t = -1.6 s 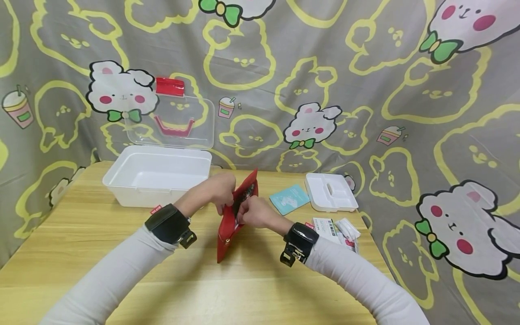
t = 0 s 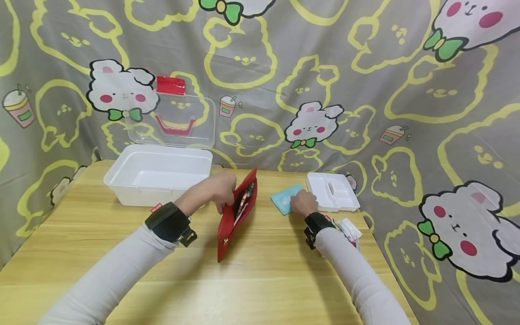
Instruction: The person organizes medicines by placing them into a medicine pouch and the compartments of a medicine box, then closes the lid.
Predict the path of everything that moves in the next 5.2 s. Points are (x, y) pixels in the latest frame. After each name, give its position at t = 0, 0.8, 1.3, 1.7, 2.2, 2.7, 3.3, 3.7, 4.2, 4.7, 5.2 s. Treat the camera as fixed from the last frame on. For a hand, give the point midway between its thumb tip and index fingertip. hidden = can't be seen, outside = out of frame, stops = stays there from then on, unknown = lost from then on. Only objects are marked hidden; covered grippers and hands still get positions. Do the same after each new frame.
light blue medicine packet: (287, 200) (282, 206) (280, 209) (279, 210) (278, 212) (275, 213) (274, 212) (272, 203) (268, 194) (260, 202) (252, 209)
right hand: (298, 199) (289, 207) (287, 210) (286, 213) (288, 214) (287, 208) (282, 207) (280, 197) (276, 185) (266, 185) (259, 196)

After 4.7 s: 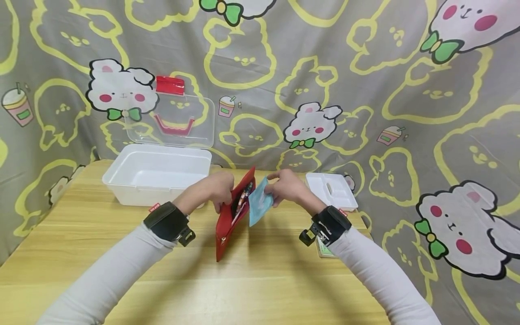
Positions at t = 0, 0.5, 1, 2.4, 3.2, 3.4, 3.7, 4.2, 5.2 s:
light blue medicine packet: (259, 201) (251, 208) (244, 213) hidden hidden hidden hidden hidden hidden
right hand: (265, 184) (258, 196) (252, 199) (236, 222) (236, 216) (239, 213) (253, 186) (261, 170) (261, 175)

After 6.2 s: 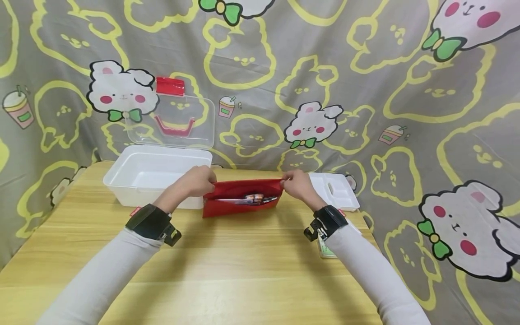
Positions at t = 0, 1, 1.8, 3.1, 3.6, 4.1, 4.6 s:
right hand: (282, 184) (286, 188) (216, 214) (212, 199) (211, 197) (216, 199) (231, 198)

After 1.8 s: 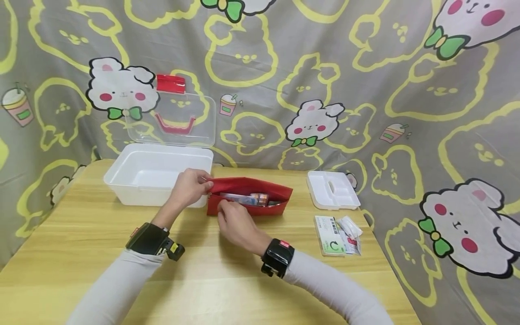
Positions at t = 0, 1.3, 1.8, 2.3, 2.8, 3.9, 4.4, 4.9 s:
red zippered pouch: (249, 197) (250, 195) (250, 195) (251, 197) (246, 198) (238, 199) stops
left hand: (211, 184) (212, 190) (211, 189) (211, 190) (207, 191) (196, 190) (199, 191) (200, 197)
right hand: (218, 213) (213, 198) (213, 196) (218, 198) (233, 196) (282, 192) (283, 192) (279, 197)

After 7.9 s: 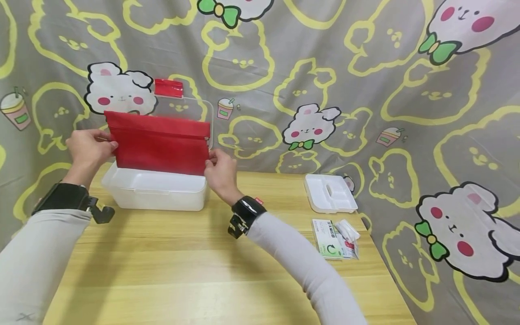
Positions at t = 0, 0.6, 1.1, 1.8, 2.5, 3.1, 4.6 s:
red zippered pouch: (159, 144) (155, 160) (155, 163) (156, 169) (157, 172) stops
right hand: (206, 159) (198, 172) (196, 171) (196, 174) (198, 177) stops

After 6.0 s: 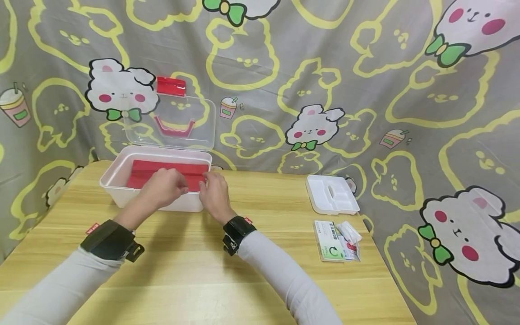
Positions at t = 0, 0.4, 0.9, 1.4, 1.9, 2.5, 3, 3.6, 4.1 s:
white compartment tray: (332, 194) (332, 194) (332, 194) (332, 194) (331, 193) (329, 192) (305, 189) (273, 197) (258, 207)
left hand: (185, 190) (182, 191) (180, 191) (180, 191) (181, 191) (181, 192) (182, 191) (212, 174) (225, 199)
right hand: (200, 178) (205, 176) (272, 167) (332, 177) (338, 190) (334, 194) (309, 193) (276, 198) (259, 211)

